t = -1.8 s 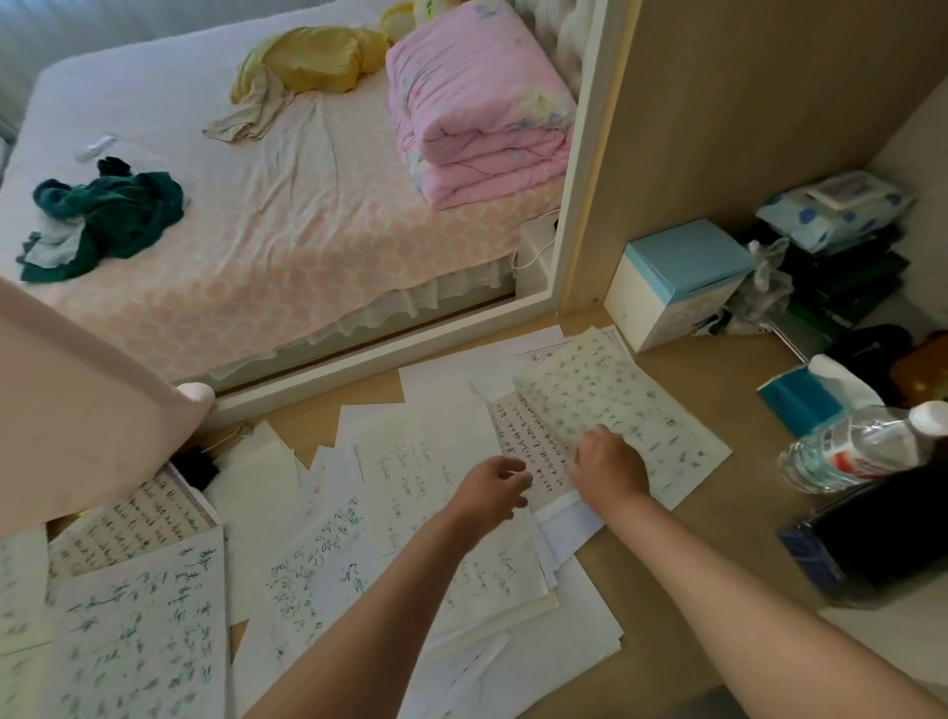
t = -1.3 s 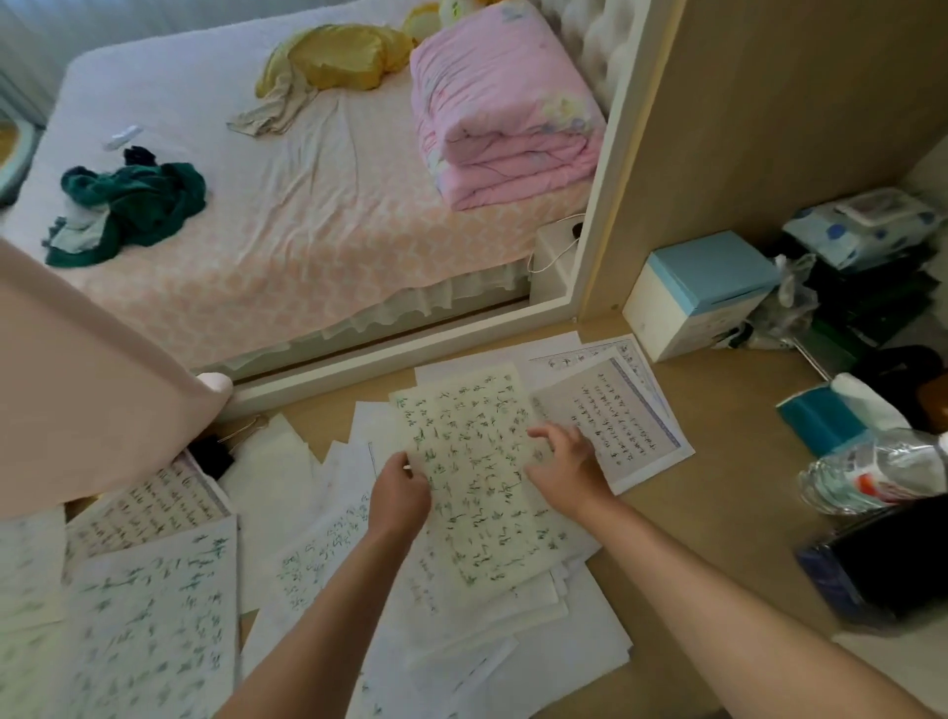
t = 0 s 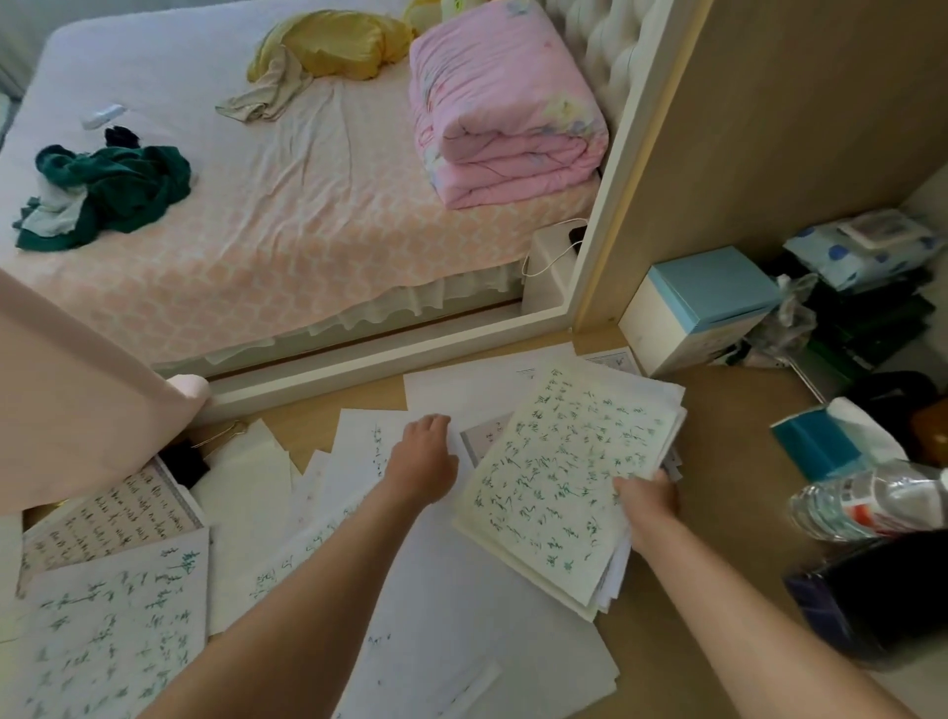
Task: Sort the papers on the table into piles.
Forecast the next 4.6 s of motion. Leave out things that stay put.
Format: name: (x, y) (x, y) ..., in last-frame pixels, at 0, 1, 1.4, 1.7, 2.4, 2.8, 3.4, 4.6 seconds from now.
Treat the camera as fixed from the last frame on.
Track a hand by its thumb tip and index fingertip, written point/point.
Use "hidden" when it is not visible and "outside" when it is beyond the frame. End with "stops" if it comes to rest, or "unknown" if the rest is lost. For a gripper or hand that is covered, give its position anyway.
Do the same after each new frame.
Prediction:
cream sheets with green calligraphy: (566, 477) (494, 493) (465, 506) (440, 508) (474, 511) (441, 554) (386, 509) (350, 617)
stack of plain white sheets: (467, 615) (467, 615) (467, 615) (467, 615) (440, 677) (431, 613) stops
left hand: (455, 450)/(447, 411) (385, 509)/(386, 527) (388, 514)/(380, 526) (377, 562)/(383, 545) (347, 516)/(359, 518) (384, 515)/(382, 506) (316, 523)/(303, 491) (283, 636)/(251, 608)
right hand: (618, 485)/(624, 466) (557, 494)/(570, 472) (529, 510)/(546, 463) (508, 490)/(548, 459) (527, 478)/(517, 466) (482, 510)/(494, 481) (470, 499)/(471, 455) (438, 623)/(440, 564)

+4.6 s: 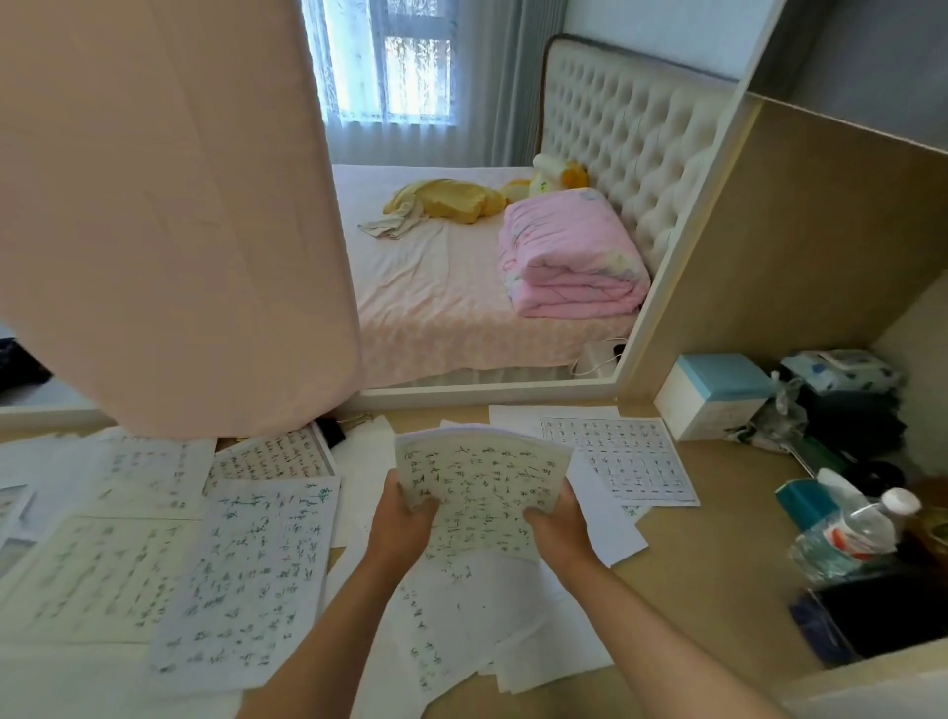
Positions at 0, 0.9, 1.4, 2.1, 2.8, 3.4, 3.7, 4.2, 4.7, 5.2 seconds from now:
cream sheets with green calligraphy: (480, 489) (265, 572) (261, 581) (245, 575) stops
stack of plain white sheets: (511, 586) (511, 586) (511, 586) (503, 537) (451, 573) (440, 562) (434, 569) (477, 525) (455, 520) (490, 550)
left hand: (435, 495)/(423, 470) (208, 532)/(201, 523) (209, 536)/(195, 505) (377, 537)/(375, 509) (412, 531)/(399, 520) (390, 530)/(385, 522) (399, 526)/(393, 534) (409, 488)/(387, 467) (408, 487)/(409, 498) (379, 512)/(377, 516)
right hand: (530, 512)/(538, 471) (308, 548)/(319, 522) (297, 552)/(330, 520) (492, 550)/(497, 515) (482, 547)/(466, 512) (496, 503)/(502, 512) (478, 503)/(468, 495) (526, 497)/(527, 491) (492, 497)/(497, 492) (536, 532)/(537, 523)

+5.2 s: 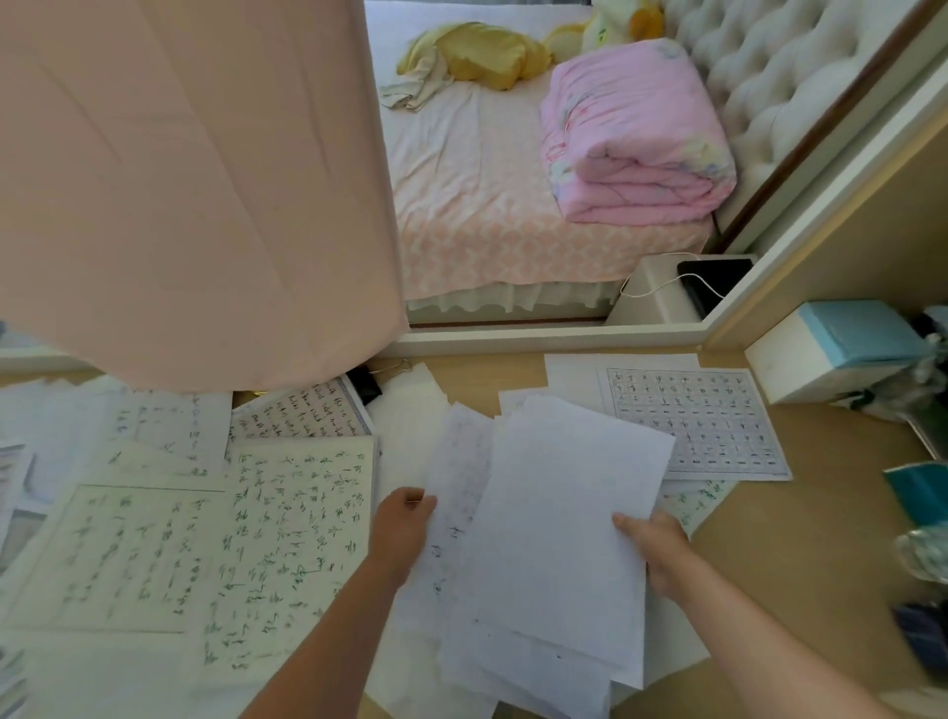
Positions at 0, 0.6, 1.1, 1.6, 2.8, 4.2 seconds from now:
stack of plain white sheets: (560, 541) (439, 595) (467, 609) (639, 586) (654, 569) (607, 500)
left hand: (431, 496)/(428, 498) (391, 549)/(395, 524) (403, 563)/(392, 518) (576, 585)/(559, 544) (570, 524)/(506, 503) (525, 412)/(513, 383)
right hand: (613, 521)/(613, 509) (507, 551)/(521, 527) (525, 536)/(517, 526) (679, 546)/(677, 524) (657, 559)/(648, 529) (617, 486)/(637, 452)

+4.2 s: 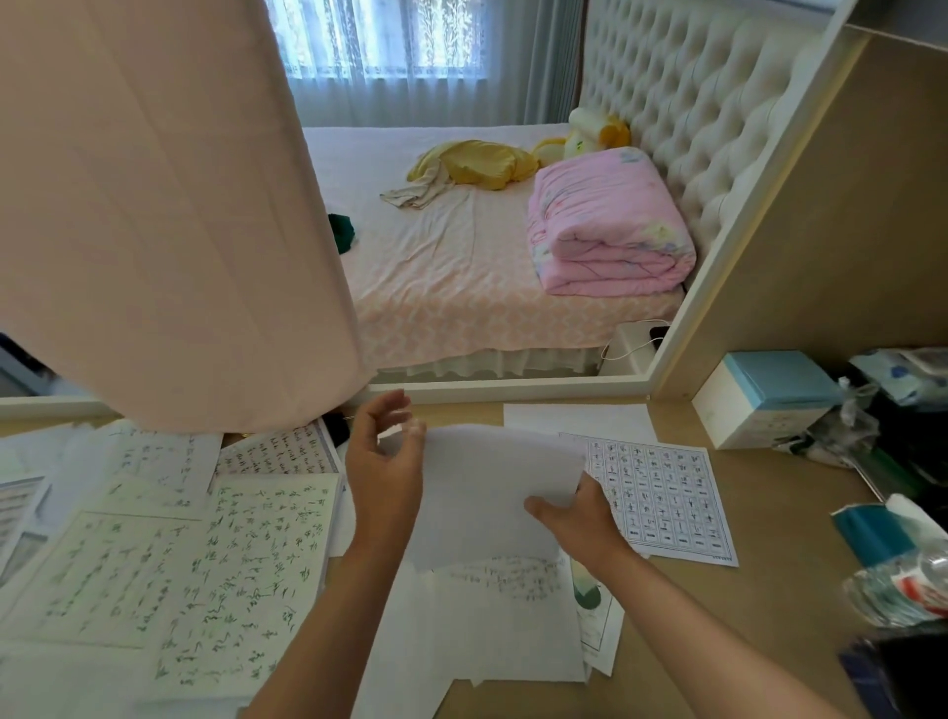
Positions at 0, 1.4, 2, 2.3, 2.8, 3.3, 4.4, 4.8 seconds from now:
stack of plain white sheets: (489, 497) (487, 486) (481, 519) (464, 533) (372, 543) (254, 577) (241, 566) (241, 566)
papers topped by a character grid sheet: (655, 498) (655, 498) (655, 498) (655, 498) (655, 498) (655, 498) (636, 493) (637, 492)
white sheet with dense gray handwriting: (507, 615) (507, 615) (507, 615) (507, 615) (507, 615) (507, 615) (490, 536) (555, 527)
left hand: (421, 421)/(409, 396) (443, 465)/(451, 454) (410, 509)/(388, 496) (373, 537)/(388, 522) (309, 538)/(315, 507) (198, 572)/(183, 536) (462, 546)/(438, 503) (462, 536)/(453, 522)
right hand: (525, 502)/(540, 470) (530, 460)/(540, 465) (551, 521)/(551, 484) (542, 506)/(532, 490) (434, 500)/(472, 471) (289, 567)/(290, 546) (554, 546)/(593, 497) (599, 511)/(588, 485)

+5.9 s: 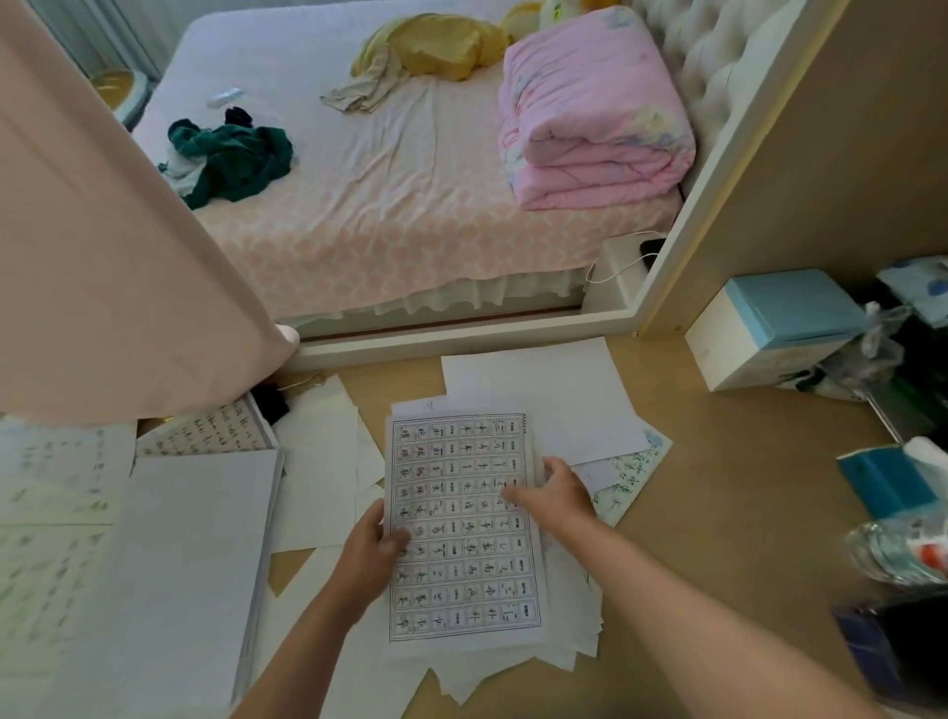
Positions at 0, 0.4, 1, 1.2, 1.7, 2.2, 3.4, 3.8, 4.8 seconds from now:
papers topped by a character grid sheet: (462, 526) (537, 476) (569, 444) (558, 444) (554, 466) (499, 534) (476, 535) (495, 551) (519, 567)
white sheet with blue handwriting: (419, 406) (434, 475) (454, 492) (454, 497) (442, 518) hidden hidden hidden hidden
pale sheet with green handwriting: (631, 474) (631, 474) (631, 474) (631, 474) (631, 474) (631, 474) (588, 470) hidden hidden
left hand: (405, 530)/(414, 508) (418, 467)/(409, 435) (425, 450)/(415, 424) (414, 437)/(416, 434) (382, 468)/(381, 461) (424, 506)/(425, 555) (432, 512)/(433, 496) (463, 519)/(457, 497) (459, 572)/(447, 549)
right hand: (502, 488)/(532, 468) (589, 446)/(586, 445) (552, 384)/(538, 386) (530, 391)/(512, 377) (547, 394)/(548, 388) (556, 496)/(576, 470) (567, 523)/(572, 470) (558, 515)/(581, 500) (570, 563)/(579, 552)

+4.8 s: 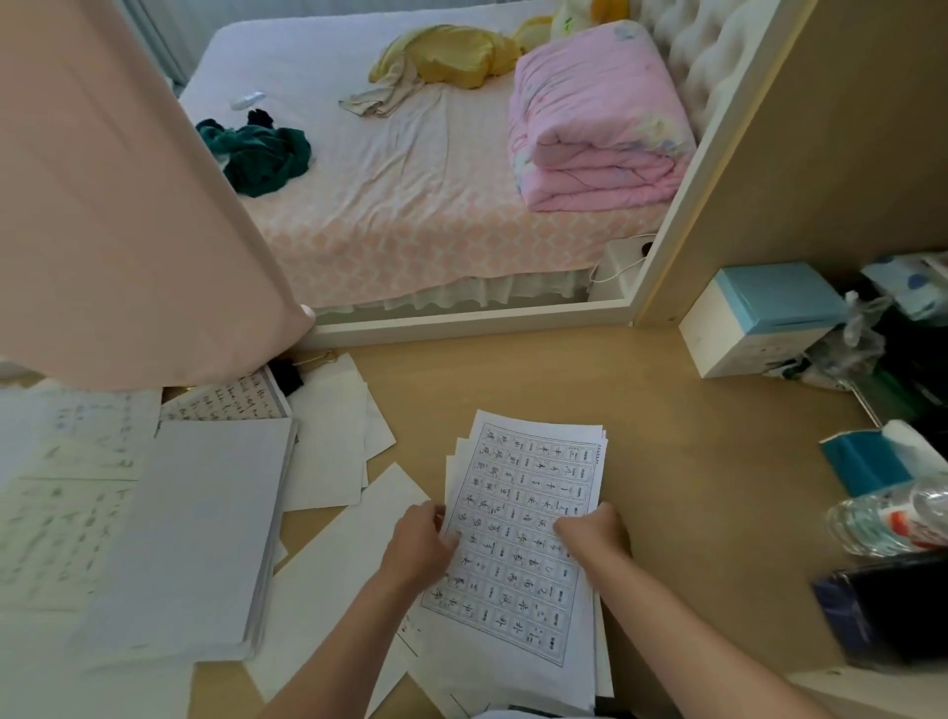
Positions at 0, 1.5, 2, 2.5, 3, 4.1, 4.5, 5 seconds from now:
papers topped by a character grid sheet: (514, 537) (438, 579) (401, 568) (394, 557) (383, 501) (336, 583) (375, 612) (378, 605)
white sheet with large green characters: hidden hidden hidden hidden outside (444, 633) (476, 626) (476, 593)
left hand: (457, 532)/(447, 513) (358, 573)/(356, 556) (332, 588)/(313, 565) (338, 581)/(342, 572) (325, 562)/(325, 529) (284, 637)/(300, 591) (320, 647)/(335, 604) (321, 649)/(332, 597)
right hand: (562, 527)/(571, 518) (483, 620)/(489, 602) (448, 616)/(452, 602) (449, 630)/(453, 590) (439, 568)/(446, 542) (478, 589)/(484, 568) (491, 577)/(491, 582) (457, 611)/(454, 610)

